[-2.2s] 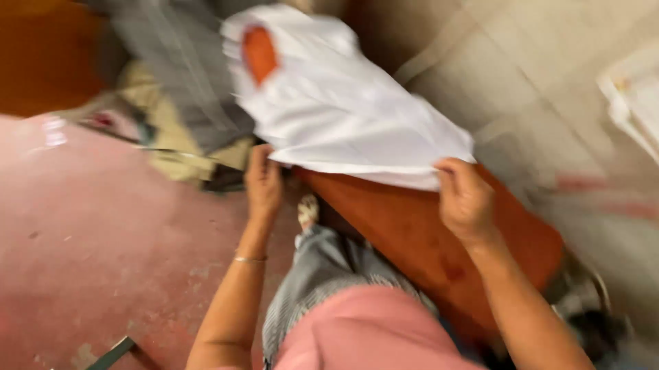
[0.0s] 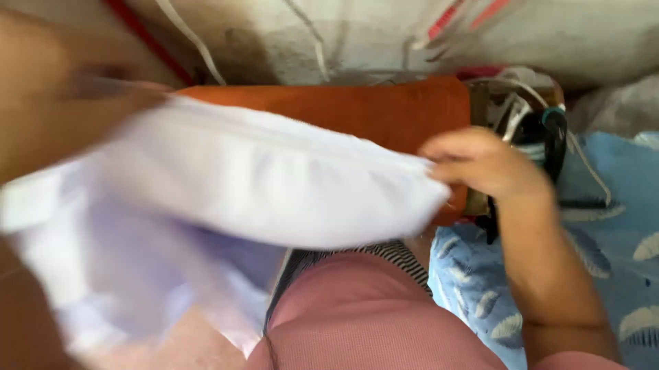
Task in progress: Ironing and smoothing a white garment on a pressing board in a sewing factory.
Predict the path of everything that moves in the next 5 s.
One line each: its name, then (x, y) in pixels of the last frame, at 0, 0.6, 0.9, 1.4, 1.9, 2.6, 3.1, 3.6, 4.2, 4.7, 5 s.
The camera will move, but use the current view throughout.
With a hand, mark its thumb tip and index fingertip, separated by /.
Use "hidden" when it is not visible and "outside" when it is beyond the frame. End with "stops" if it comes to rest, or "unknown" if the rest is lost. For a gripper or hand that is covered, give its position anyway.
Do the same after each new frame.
white garment: (221, 195) (292, 162) (323, 171) (337, 173) (338, 174) (337, 178) (302, 183) (308, 186) (313, 183) (312, 187) (313, 189)
red spray bottle with black trigger: hidden (491, 203) (491, 203) (491, 203) (491, 203) (491, 203) (491, 203) (491, 203) (483, 223) (485, 233) (480, 230)
left hand: (196, 92)/(175, 84) (260, 111)/(245, 94) (324, 127)/(329, 121) (347, 130)/(345, 134) (345, 129)/(343, 134) (343, 135)/(341, 140) (349, 156)/(355, 139) (376, 178)/(361, 145) (381, 181)/(366, 142) (385, 183)/(371, 145) (382, 183)/(373, 150)
right hand: (428, 177)/(422, 174) (394, 138)/(388, 132) (389, 138)/(385, 130) (386, 131)/(385, 133) (390, 133)/(387, 133) (366, 153)/(359, 138) (370, 159)/(360, 144) (420, 164)/(413, 148) (465, 229)/(478, 219) (491, 245)/(497, 234) (477, 228)/(481, 200)

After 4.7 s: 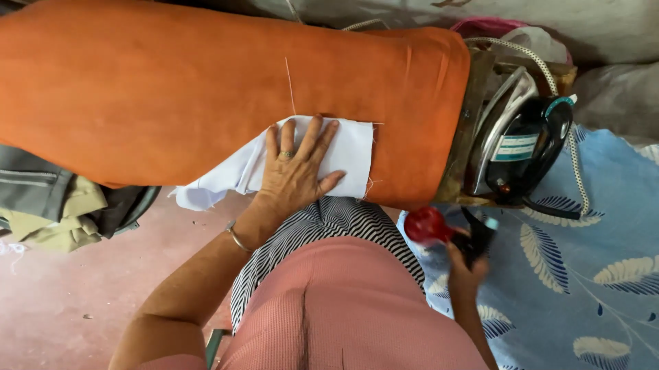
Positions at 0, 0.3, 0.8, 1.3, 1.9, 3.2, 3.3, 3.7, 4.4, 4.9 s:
red spray bottle with black trigger: (448, 230) (439, 245) (393, 199) (391, 195) (388, 197) (404, 207) (403, 208) (441, 231) (450, 215) hidden
left hand: (345, 172)/(335, 123) (342, 171)/(336, 130) (335, 169)/(339, 133) (335, 168)/(345, 134) (337, 168)/(348, 135) (331, 173)/(363, 138) (333, 173)/(364, 137) (339, 174)/(363, 139) (323, 154)/(320, 124) (323, 118)/(317, 114)
right hand: (450, 243)/(459, 233) (437, 241)/(449, 210) (365, 184)/(368, 152) (365, 176)/(363, 150) (365, 176)/(362, 150) (379, 181)/(379, 158) (378, 184)/(378, 162) (433, 213)/(443, 199) (434, 213)/(456, 203) (382, 137)/(381, 127)

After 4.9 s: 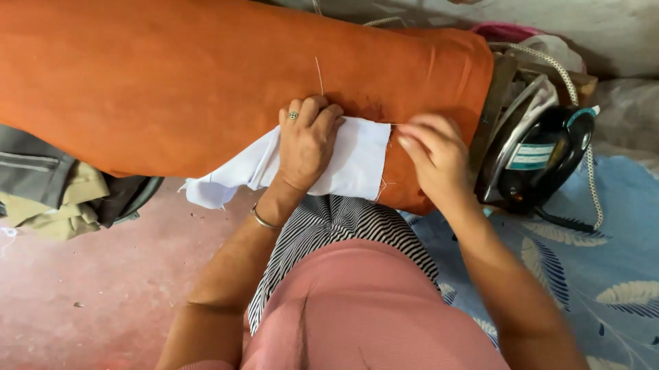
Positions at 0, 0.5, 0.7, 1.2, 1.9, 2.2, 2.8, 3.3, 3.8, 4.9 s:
white garment: (268, 162) (271, 161) (272, 161) (274, 160) (280, 162) (286, 163) (292, 163) (291, 163) (294, 165) (324, 169)
black and chrome clothes iron: (536, 150) (536, 150) (536, 150) (536, 150) (536, 150) (536, 150) (536, 150) (535, 152) (433, 170) (414, 146)
left hand: (343, 116)/(337, 112) (347, 112)/(338, 113) (347, 111)/(338, 114) (346, 111)/(338, 114) (351, 123)/(353, 124) (362, 154)/(356, 120) (379, 158)/(368, 116) (378, 160)/(365, 117) (378, 161)/(368, 118) (316, 123)/(323, 105)
right hand: (402, 138)/(402, 129) (371, 119)/(375, 119) (373, 117)/(379, 119) (376, 118)/(385, 122) (375, 118)/(387, 120) (374, 116)/(387, 117) (452, 124)/(455, 113) (570, 145)/(557, 152) (433, 172)/(454, 179) (409, 160)/(434, 156)

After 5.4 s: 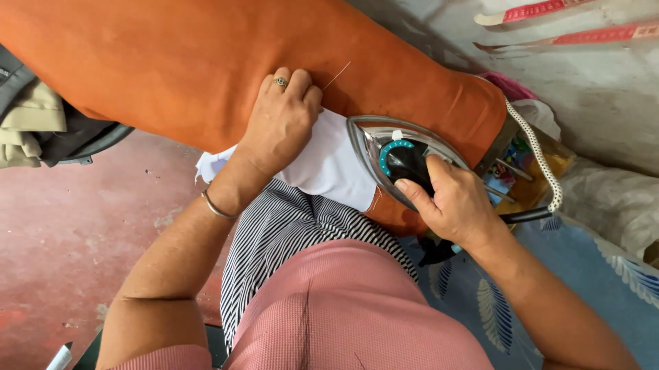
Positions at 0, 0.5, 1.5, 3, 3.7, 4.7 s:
white garment: (314, 162) (310, 164) (307, 164) (319, 156) (328, 162) (309, 165)
black and chrome clothes iron: (412, 168) (400, 158) (393, 153) (462, 178) (541, 207) (515, 211)
left hand: (323, 96)/(309, 102) (298, 92)/(300, 106) (294, 89)/(295, 105) (308, 104)/(297, 100) (308, 115)/(302, 111) (301, 124)/(302, 118)
right hand: (404, 183)/(428, 180) (395, 175)/(422, 164) (383, 170)/(412, 155) (447, 193)/(477, 187) (577, 186)/(558, 204) (548, 210)/(582, 214)

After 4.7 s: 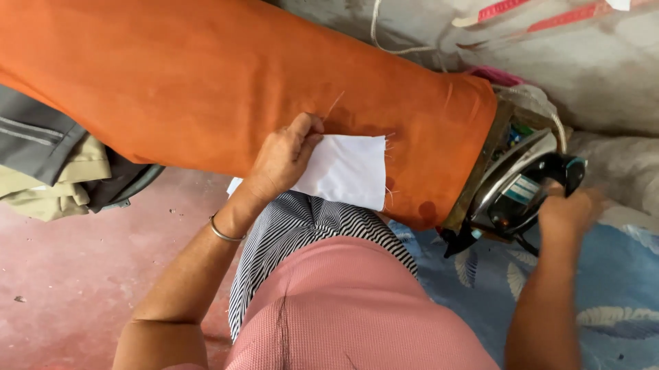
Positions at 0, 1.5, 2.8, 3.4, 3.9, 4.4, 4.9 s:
white garment: (329, 172) (290, 121) (175, 129) (184, 99) (276, 156) (349, 186) (338, 142)
left hand: (318, 137)/(318, 132) outside (98, 210)/(90, 203) (16, 199)/(3, 182) unknown
right hand: (560, 181)/(592, 179) (480, 57)/(484, 60) (206, 179)/(207, 187) (204, 186)/(199, 178) (265, 248)/(253, 219) (414, 211)/(418, 204) (437, 177)/(453, 158)

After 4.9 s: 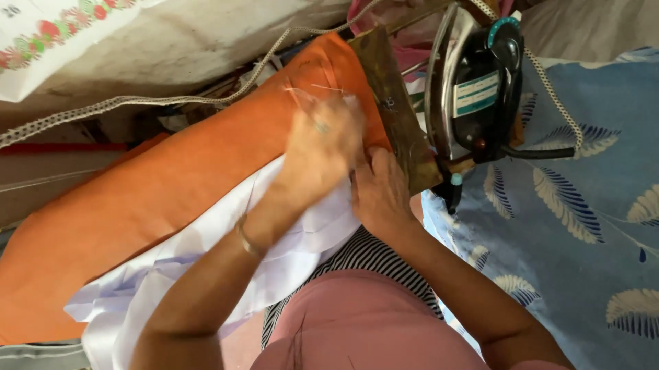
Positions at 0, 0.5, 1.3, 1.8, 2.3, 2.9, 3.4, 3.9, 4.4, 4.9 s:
white garment: (211, 247) (271, 247) (264, 254) (264, 259) (210, 256) (209, 252) (208, 252) (221, 249) (222, 249) (216, 253)
red spray bottle with black trigger: (449, 191) (449, 191) (451, 189) (437, 238) (400, 221) (393, 212) (393, 211) (423, 223) (445, 193) (447, 203)
left hand: (360, 134)/(359, 114) (332, 150)/(354, 127) (330, 151)/(349, 115) (333, 151)/(349, 116) (333, 152)/(348, 113) (333, 153)/(355, 115) (333, 152)/(352, 114) (337, 149)/(349, 113) (351, 152)/(342, 108) (352, 157)/(339, 112)
right hand: (357, 170)/(354, 143) (492, 116)/(533, 88) (439, 192)/(451, 182) (429, 223)/(450, 188) (378, 194)/(380, 171) (371, 183)/(372, 167) (372, 181)/(374, 169) (415, 208)/(430, 193) (425, 194)/(445, 176) (489, 189)/(509, 164)

